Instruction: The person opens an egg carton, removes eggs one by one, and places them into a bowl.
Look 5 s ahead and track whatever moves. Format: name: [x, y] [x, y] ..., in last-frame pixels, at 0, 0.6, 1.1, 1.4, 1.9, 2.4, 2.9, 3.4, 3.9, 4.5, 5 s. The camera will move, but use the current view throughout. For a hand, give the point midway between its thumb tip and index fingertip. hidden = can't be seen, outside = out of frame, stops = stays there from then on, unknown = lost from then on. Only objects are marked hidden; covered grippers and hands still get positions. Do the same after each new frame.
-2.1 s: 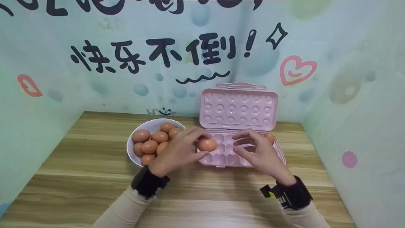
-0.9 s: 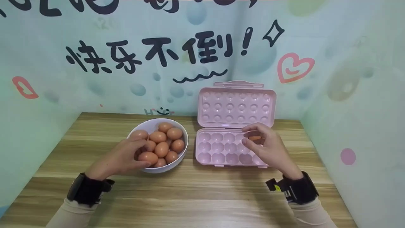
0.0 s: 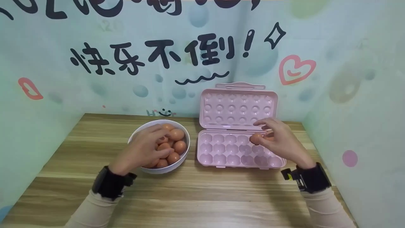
brown egg: [256, 139] [256, 139] [255, 138] [254, 138] [255, 138] [244, 139] [235, 146] [227, 152] [203, 141] [172, 152] [169, 157]
left hand: [173, 140] [205, 142] [219, 151] [220, 153] [221, 153] [223, 143] [228, 143] [230, 148] [206, 137] [176, 147] [173, 151]
right hand: [252, 128] [252, 130] [252, 135] [252, 137] [252, 135] [242, 135] [235, 142] [231, 148] [243, 138] [254, 132] [254, 133]

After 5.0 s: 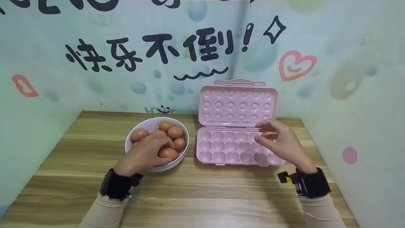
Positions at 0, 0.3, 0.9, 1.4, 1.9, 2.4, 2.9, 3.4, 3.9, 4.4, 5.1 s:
brown egg: [268, 136] [268, 136] [268, 136] [268, 136] [267, 135] [265, 134] [265, 135] [266, 130] [245, 137] [226, 147] [213, 145]
left hand: [172, 148] [170, 149] [175, 144] [206, 139] [220, 143] [221, 146] [221, 147] [220, 144] [221, 139] [224, 143] [213, 141]
right hand: [254, 128] [255, 127] [257, 126] [264, 123] [263, 130] [263, 133] [264, 134] [263, 128] [244, 133] [226, 142] [230, 139]

